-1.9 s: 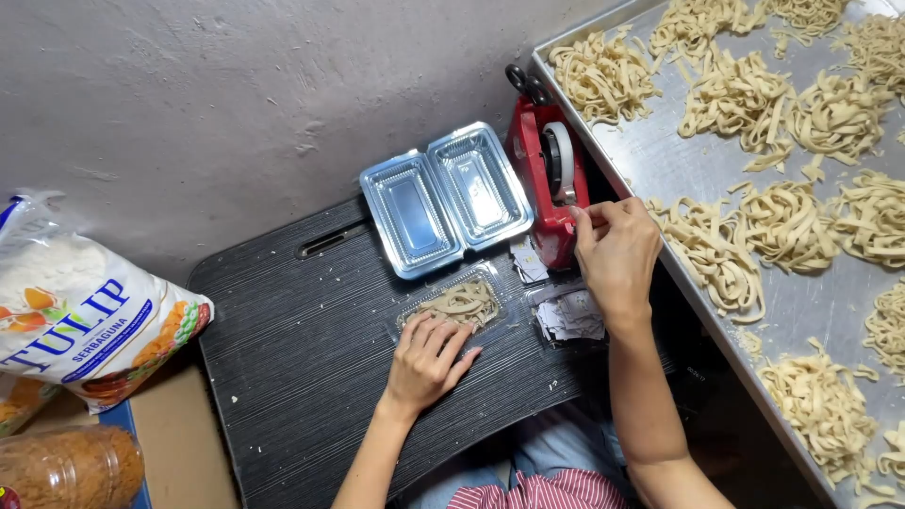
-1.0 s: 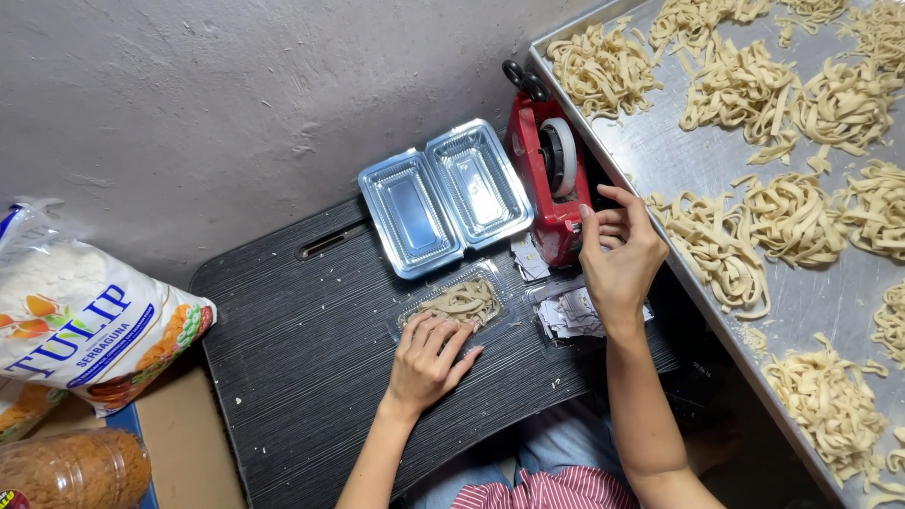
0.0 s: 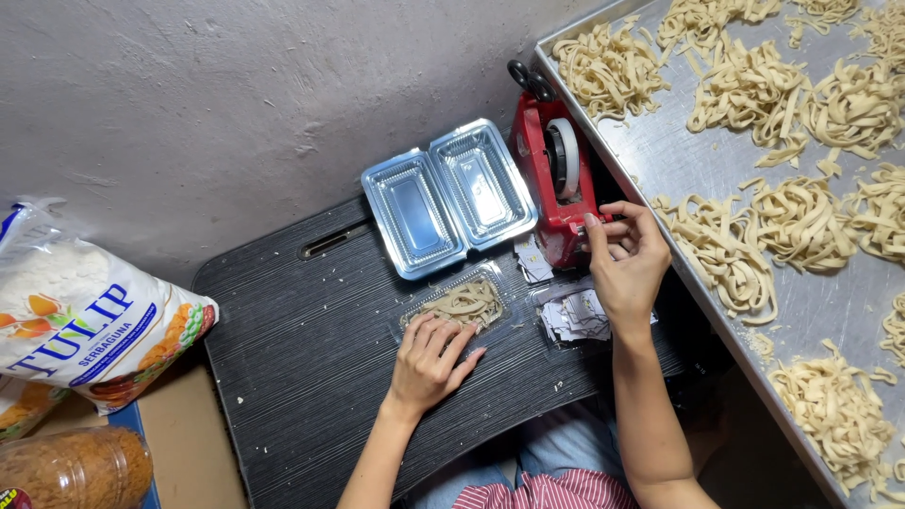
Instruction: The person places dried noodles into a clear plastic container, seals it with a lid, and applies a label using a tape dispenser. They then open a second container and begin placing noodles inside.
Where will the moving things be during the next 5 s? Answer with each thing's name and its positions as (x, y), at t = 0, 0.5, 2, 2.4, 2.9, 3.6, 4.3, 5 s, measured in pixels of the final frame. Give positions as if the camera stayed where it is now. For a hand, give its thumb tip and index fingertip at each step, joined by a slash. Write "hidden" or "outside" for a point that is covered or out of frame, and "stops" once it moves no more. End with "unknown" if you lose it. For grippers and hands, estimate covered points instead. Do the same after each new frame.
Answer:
clear plastic container of noodles: (455, 308) (455, 307) (435, 330) (435, 327) (435, 326) (422, 316) stops
left hand: (481, 346)/(474, 328) (480, 347)/(474, 326) (508, 376)/(479, 336) (508, 366)/(492, 327) (504, 361)/(493, 326) (489, 349)/(473, 325) (485, 349)/(470, 322) (482, 349)/(480, 324)
right hand: (591, 216)/(603, 207) (600, 228)/(614, 227) (599, 240)/(595, 266) (597, 233)/(615, 253) (590, 234)/(605, 257) (606, 242)/(610, 260) (495, 319)/(498, 301) (490, 323)/(484, 303)

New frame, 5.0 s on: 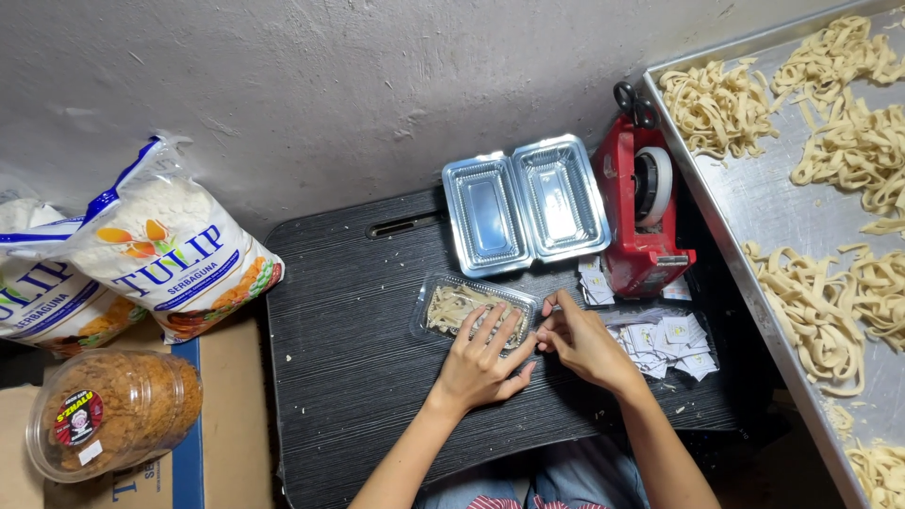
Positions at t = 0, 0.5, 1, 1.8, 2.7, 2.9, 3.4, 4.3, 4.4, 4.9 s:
clear plastic container of noodles: (475, 315) (475, 315) (476, 317) (478, 320) (498, 367) (505, 362) (497, 329) (495, 317) stops
left hand: (533, 362)/(535, 336) (533, 360)/(534, 338) (533, 368)/(527, 333) (540, 381)/(529, 338) (526, 386)/(516, 349) (514, 365)/(502, 339) (526, 377)/(510, 311) (535, 371)/(530, 316) stops
right hand: (542, 337)/(540, 317) (546, 331)/(539, 306) (532, 388)/(533, 342) (543, 378)/(531, 345) (507, 432)/(532, 386) (495, 451)/(524, 398) (488, 437)/(487, 413) (668, 245)/(678, 253) (673, 241)/(679, 248) (683, 249)/(702, 231)

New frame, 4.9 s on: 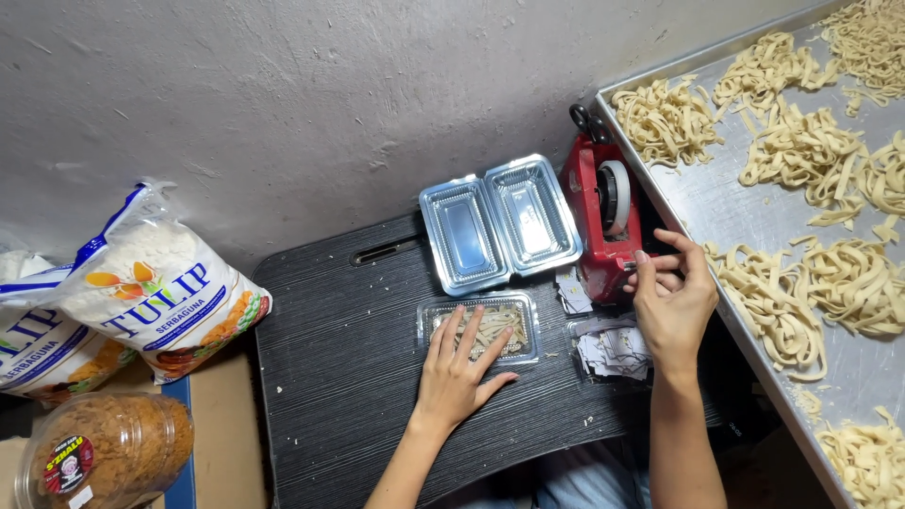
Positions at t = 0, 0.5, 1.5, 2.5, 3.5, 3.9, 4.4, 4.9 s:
right hand: (641, 251)/(657, 233) (642, 276)/(660, 272) (641, 271)/(646, 302) (642, 278)/(654, 298) (642, 281)/(644, 302) (636, 280)/(648, 290) (636, 279)/(637, 273) (641, 275)/(630, 275)

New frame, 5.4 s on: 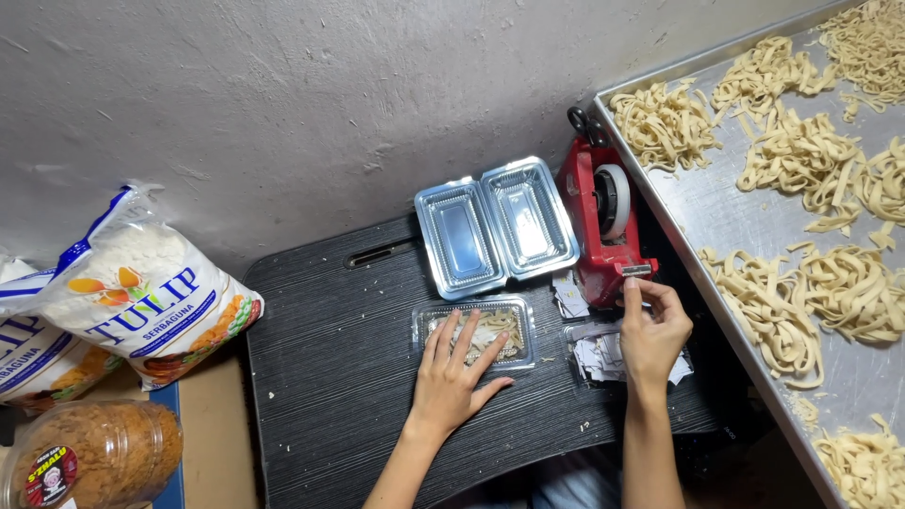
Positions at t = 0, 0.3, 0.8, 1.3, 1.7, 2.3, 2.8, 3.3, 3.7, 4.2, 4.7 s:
clear plastic container of noodles: (472, 335) (472, 335) (472, 335) (473, 334) (474, 333) (471, 334) (451, 334) stops
left hand: (514, 380)/(506, 331) (514, 379)/(506, 331) (514, 380)/(506, 331) (515, 378)/(507, 329) (515, 377)/(507, 329) (521, 384)/(506, 329) (521, 384)/(488, 342) (521, 382)/(486, 349) stops
right hand: (632, 281)/(632, 283) (630, 280)/(635, 286) (632, 280)/(630, 282) (645, 275)/(639, 269) (632, 279)/(628, 278) (635, 287)/(633, 280) (535, 336)/(529, 330) (516, 343)/(519, 356) (517, 340)/(518, 349) (535, 357)/(530, 325) (524, 373)/(517, 344)

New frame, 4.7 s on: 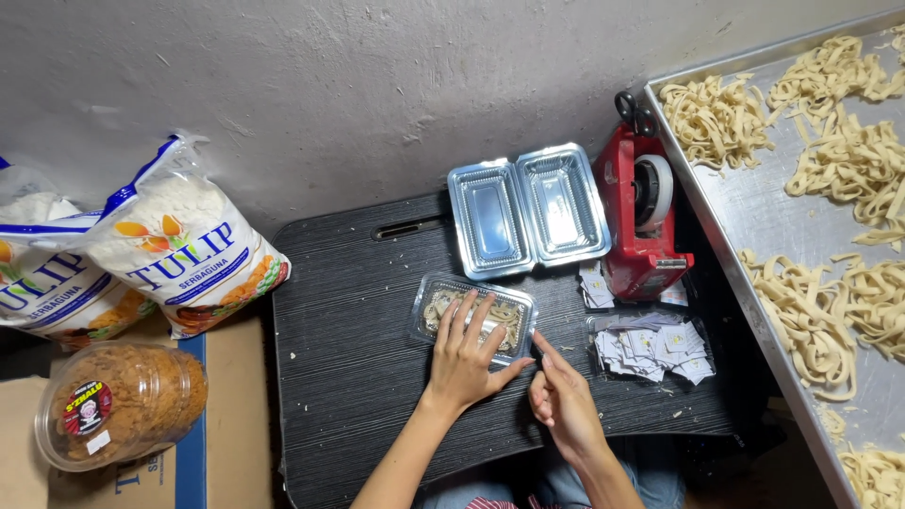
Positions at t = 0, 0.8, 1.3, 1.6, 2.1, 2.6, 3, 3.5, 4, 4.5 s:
clear plastic container of noodles: (471, 318) (470, 320) (470, 319) (472, 319) (475, 321) (499, 363) (525, 350) (511, 314) stops
small white paper label: hidden hidden hidden hidden hidden hidden hidden (687, 339) (688, 341) (524, 372)
left hand: (533, 361)/(503, 333) (530, 358)/(503, 332) (528, 356)/(501, 333) (528, 357)/(501, 333) (527, 360)/(502, 335) (531, 420)/(530, 387) (519, 363)/(488, 369) (529, 360)/(524, 317) (535, 368)/(523, 316) (538, 372)/(531, 360)
right hand: (541, 361)/(535, 332) (531, 374)/(530, 337) (527, 368)/(533, 327) (527, 369)/(532, 333) (529, 360)/(532, 325) (539, 375)/(529, 351) (545, 384)/(537, 394) (670, 351)/(685, 342) (672, 354)/(709, 328) (532, 398)/(547, 355)

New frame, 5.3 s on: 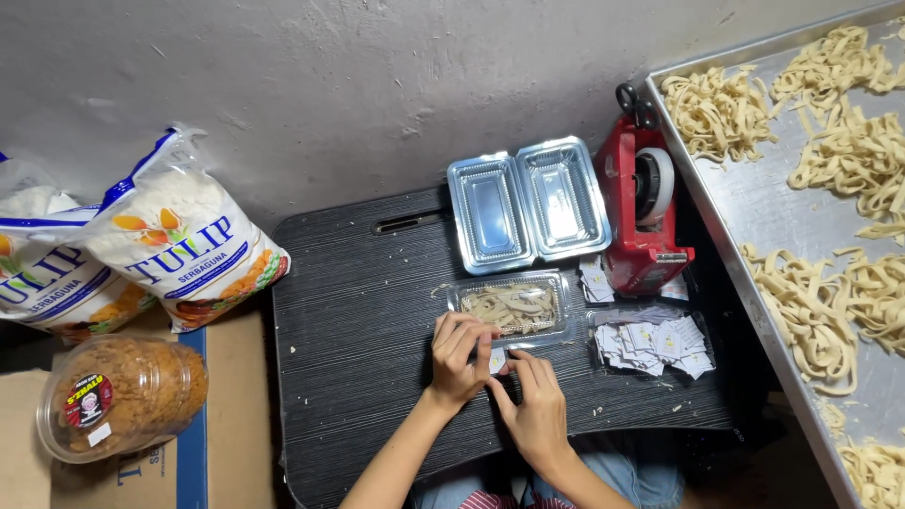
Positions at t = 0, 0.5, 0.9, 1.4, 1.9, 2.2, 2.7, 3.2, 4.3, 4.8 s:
small white paper label: (496, 361) (508, 380) (629, 337) (616, 302) stops
left hand: (488, 333)/(496, 334) (505, 342)/(507, 346) (513, 348)/(513, 351) (513, 348)/(513, 352) (513, 348)/(513, 351) (514, 348)/(514, 351) (513, 347)/(513, 350) (517, 353)/(514, 352) (492, 327)/(496, 323) (495, 332)/(496, 325)
right hand: (492, 379)/(506, 374) (508, 381)/(512, 383) (627, 339)/(634, 337) (651, 346)/(678, 313) (652, 352)/(682, 319) (657, 362)/(668, 326) (667, 364)/(678, 331) (665, 344)/(695, 336) (655, 265)/(661, 254) (665, 240)/(680, 250)

